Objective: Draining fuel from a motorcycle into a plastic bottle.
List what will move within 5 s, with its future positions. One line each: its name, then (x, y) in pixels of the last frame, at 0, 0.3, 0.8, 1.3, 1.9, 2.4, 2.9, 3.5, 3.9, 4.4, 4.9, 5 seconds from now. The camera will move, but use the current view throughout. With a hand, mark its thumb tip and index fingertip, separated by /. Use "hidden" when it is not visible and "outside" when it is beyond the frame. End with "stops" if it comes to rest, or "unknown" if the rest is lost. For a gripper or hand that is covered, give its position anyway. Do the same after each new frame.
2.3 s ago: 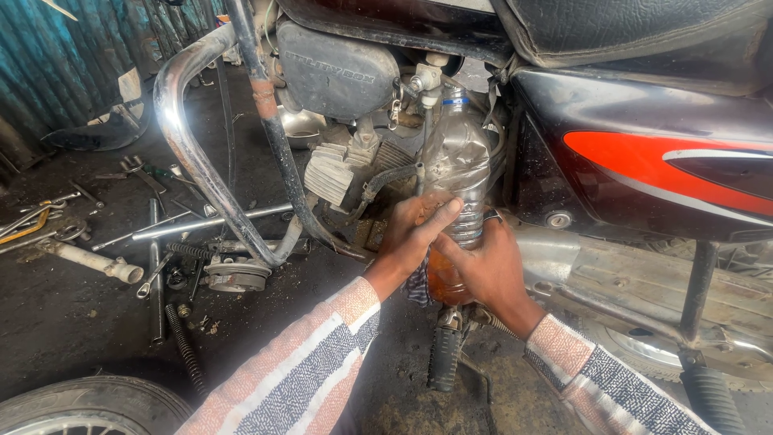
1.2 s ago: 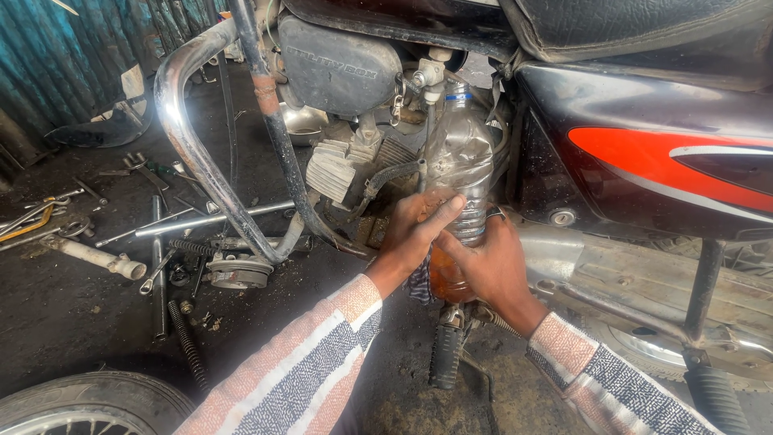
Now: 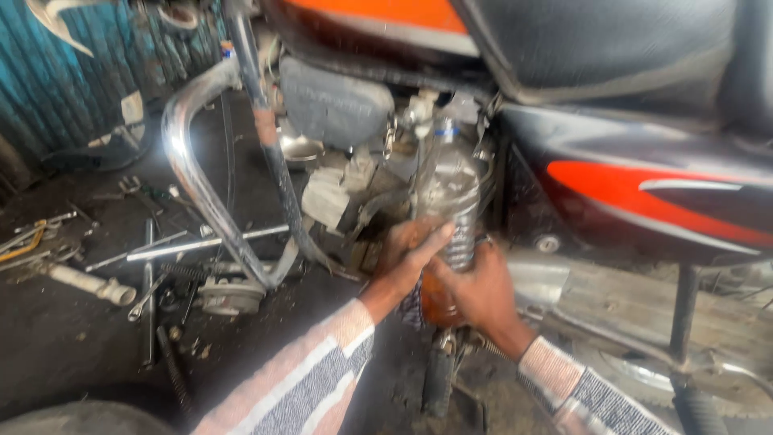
right hand: (430, 262)/(454, 257) (429, 263)/(458, 260) (429, 262)/(458, 257) (430, 261)/(463, 266) (432, 263)/(460, 261) (431, 262)/(464, 252) (434, 263)/(467, 245) (427, 266)/(464, 267) (434, 270)/(468, 262) (437, 269)/(463, 263) stops

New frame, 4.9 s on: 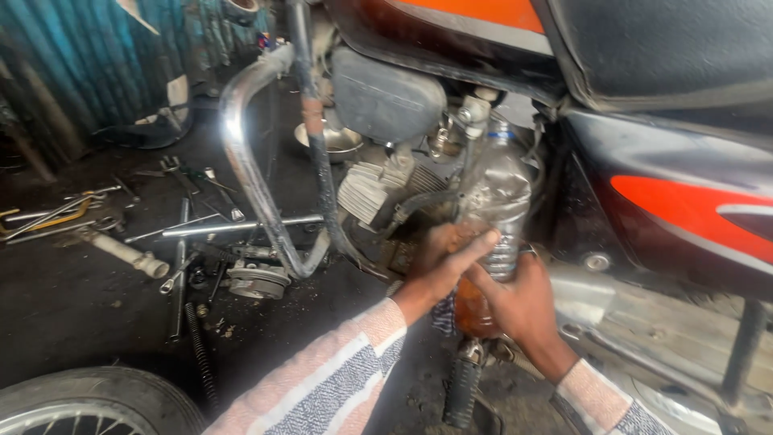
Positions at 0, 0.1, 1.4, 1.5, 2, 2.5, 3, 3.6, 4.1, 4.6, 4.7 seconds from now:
right hand: (470, 269)/(491, 273) (470, 269)/(493, 271) (474, 263)/(507, 274) (475, 262)/(510, 274) (474, 261)/(505, 269) (472, 262)/(500, 273) (471, 265)/(495, 269) stops

